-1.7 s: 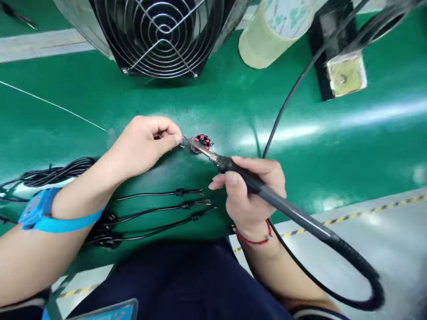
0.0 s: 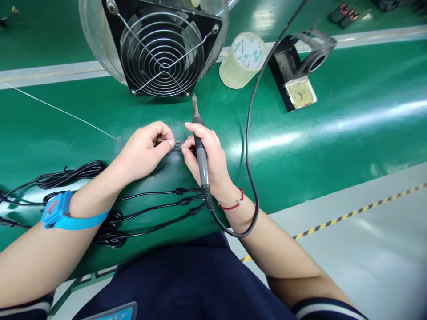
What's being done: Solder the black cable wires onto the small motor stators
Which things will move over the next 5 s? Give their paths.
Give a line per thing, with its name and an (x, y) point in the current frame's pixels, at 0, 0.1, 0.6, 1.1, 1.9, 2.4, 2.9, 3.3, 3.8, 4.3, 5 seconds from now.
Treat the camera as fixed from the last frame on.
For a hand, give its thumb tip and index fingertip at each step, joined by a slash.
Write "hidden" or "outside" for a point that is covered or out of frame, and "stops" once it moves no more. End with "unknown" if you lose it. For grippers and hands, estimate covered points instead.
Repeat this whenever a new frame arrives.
soldering iron: (202, 156) (204, 155) (210, 155) (205, 154) (251, 185) (248, 182) (243, 166) (204, 155) (208, 158) (209, 157) (213, 160)
bundled black cable: (72, 174) (71, 175) (73, 175) (75, 173) (83, 171) (85, 171) (84, 171) (80, 171) (73, 173) (73, 172) (76, 174)
left hand: (174, 143)/(172, 145) (175, 144)/(174, 147) (178, 147)/(180, 152) (173, 151)/(178, 154) (176, 149)/(179, 154) (177, 148)/(179, 154) (176, 147)/(179, 152) (176, 147)/(179, 152) (179, 146)/(180, 150) (180, 147)/(185, 153) (182, 150)/(186, 155)
right hand: (186, 149)/(181, 128) (186, 148)/(184, 125) (189, 148)/(186, 124) (191, 150)/(183, 131) (219, 175)/(224, 168) (217, 174)/(225, 165) (215, 159)/(218, 137) (192, 150)/(183, 131) (193, 150)/(190, 131) (190, 150)/(190, 129) (192, 152)/(190, 132)

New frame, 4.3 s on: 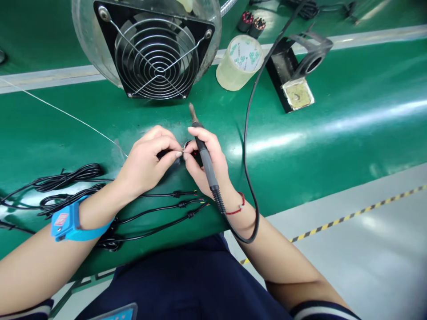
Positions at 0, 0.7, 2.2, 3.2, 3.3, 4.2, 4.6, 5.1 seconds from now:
soldering iron: (206, 160) (209, 163) (242, 187) (248, 193) (248, 194) (242, 176) (206, 165) (205, 158)
bundled black cable: (69, 177) (70, 178) (76, 175) (82, 174) (82, 174) (81, 174) (80, 174) (73, 175)
left hand: (177, 150)/(182, 156) (178, 153)/(183, 158) (178, 155)/(180, 162) (178, 152)/(179, 160) (178, 152)/(179, 160) (178, 153)/(180, 160) (177, 153)/(182, 160) (172, 151)/(170, 155)
right hand: (187, 153)/(185, 132) (189, 155)/(186, 136) (215, 171)/(219, 164) (218, 179)/(224, 176) (218, 178)/(224, 176) (212, 167)/(213, 151) (193, 155)/(180, 138) (192, 154)/(185, 131)

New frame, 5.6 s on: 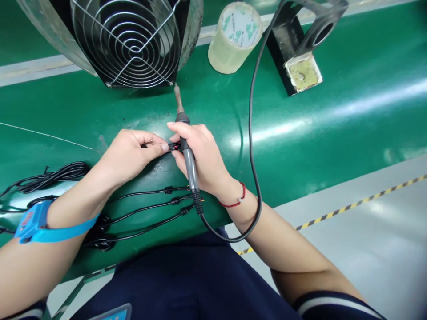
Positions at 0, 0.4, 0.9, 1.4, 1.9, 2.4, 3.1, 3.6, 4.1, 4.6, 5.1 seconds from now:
soldering iron: (189, 158) (189, 155) (196, 158) (196, 157) (202, 150) (221, 151) (261, 149) (241, 154) (227, 141) (241, 152) (232, 168)
pink-wound motor stator: (175, 146) (175, 148) (183, 146) (139, 124) stops
bundled black cable: (53, 177) (53, 178) (46, 182) (23, 163) (2, 151) stops
pink-wound motor stator: hidden hidden outside outside hidden hidden (208, 123) (208, 120) stops
left hand: (170, 147)/(169, 152) (171, 155)/(168, 167) (66, 66)/(94, 99) (17, 175)/(16, 163) (5, 31)/outside outside (205, 139)/(203, 126) (47, 42)/(53, 49) (86, 17)/(77, 8) unknown
right hand: (175, 148)/(164, 127) (177, 145)/(167, 126) (180, 152)/(175, 129) (176, 150)/(174, 129) (185, 143)/(182, 127) (201, 136)/(198, 120) (231, 128)/(243, 106) (220, 133)/(214, 115) (211, 119)/(197, 104) (218, 131)/(210, 115) (202, 150)/(198, 136)

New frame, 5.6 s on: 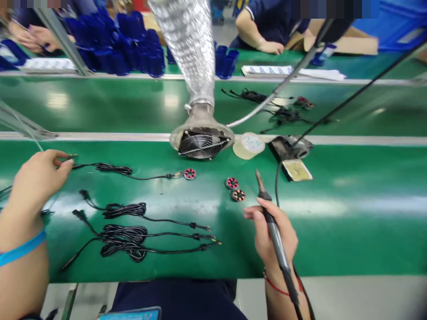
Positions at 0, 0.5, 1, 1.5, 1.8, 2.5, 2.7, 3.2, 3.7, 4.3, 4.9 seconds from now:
soldering iron: (276, 236) (256, 209) (244, 215) (216, 216) (210, 212) (219, 215) (217, 217) (220, 217) (220, 219) (237, 215) (234, 221)
copper-wound motor stator: (238, 196) (240, 195) (217, 204) (217, 204) (203, 201) (208, 205) (207, 205) (209, 205) (208, 206) (214, 203) (214, 203)
bundled black cable: (125, 210) (125, 210) (125, 210) (125, 210) (125, 210) (125, 210) (125, 210) (125, 210) (125, 210) (127, 206) (133, 206)
left hand: (77, 162)/(72, 163) (192, 223)/(194, 221) (197, 219)/(196, 220) (196, 195)/(192, 198) (204, 205)/(191, 207) (204, 197)/(195, 201) (205, 206)/(195, 207) (204, 206)/(196, 207) (202, 199)/(196, 203) (198, 224)/(196, 225) (204, 211)/(196, 213)
right hand: (251, 212)/(252, 201) (245, 201)/(244, 187) (230, 206)/(229, 193) (213, 218)/(205, 191) (200, 207)/(202, 191) (205, 212)/(207, 192) (204, 212)/(205, 194) (205, 213)/(210, 196) (207, 214)/(208, 196) (224, 208)/(227, 191) (212, 214)/(224, 195)

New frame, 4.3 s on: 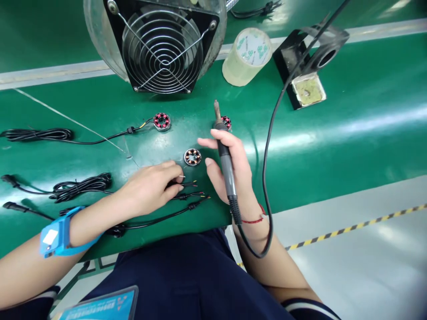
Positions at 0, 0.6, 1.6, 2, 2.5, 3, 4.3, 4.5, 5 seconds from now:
soldering iron: (226, 167) (222, 175) (217, 178) (229, 181) (250, 190) (246, 188) (202, 166) stops
bundled black cable: (81, 187) (81, 186) (79, 188) (72, 186) (76, 185) (77, 184) (80, 186) stops
left hand: (178, 186)/(177, 187) (180, 172)/(171, 175) (188, 177)/(180, 187) (174, 158)/(173, 162) (173, 157)/(174, 160) (173, 156)/(174, 159) (173, 155)/(172, 156) (176, 155)/(175, 158) (173, 156)/(173, 160)
right hand: (208, 160)/(209, 135) (191, 173)/(206, 143) (185, 175)/(195, 149) (205, 163)/(202, 146) (215, 180)/(222, 171) (215, 178)/(220, 171) (184, 158)/(179, 135) (184, 157)/(182, 134) (187, 160)/(179, 138)

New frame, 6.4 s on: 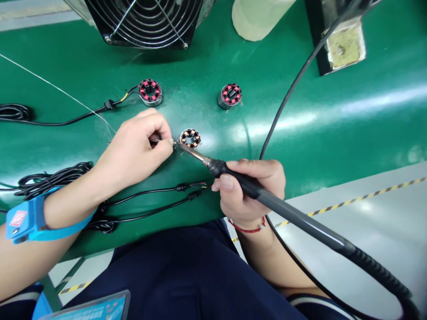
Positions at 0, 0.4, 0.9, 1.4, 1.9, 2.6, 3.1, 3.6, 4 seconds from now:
soldering iron: (266, 197) (262, 195) (267, 194) (265, 195) (251, 182) (198, 155) (199, 152) (202, 150) (197, 152)
bundled black cable: (52, 180) (54, 179) (55, 179) (57, 179) (57, 179) (49, 180) (44, 183) (25, 180) (26, 181)
left hand: (165, 143)/(165, 148) (163, 142)/(165, 148) (166, 144)/(166, 151) (167, 142)/(166, 149) (165, 142)/(165, 149) (163, 142)/(165, 146) (166, 135)/(165, 139) (169, 138)/(173, 149) (163, 131)/(164, 139)
right hand: (218, 177)/(227, 167) (216, 177)/(225, 167) (219, 176)/(228, 164) (217, 177)/(226, 165) (214, 165)/(214, 143) (185, 140)/(164, 123) (183, 141)/(168, 119) (183, 138)/(168, 114) (187, 143)/(167, 116)

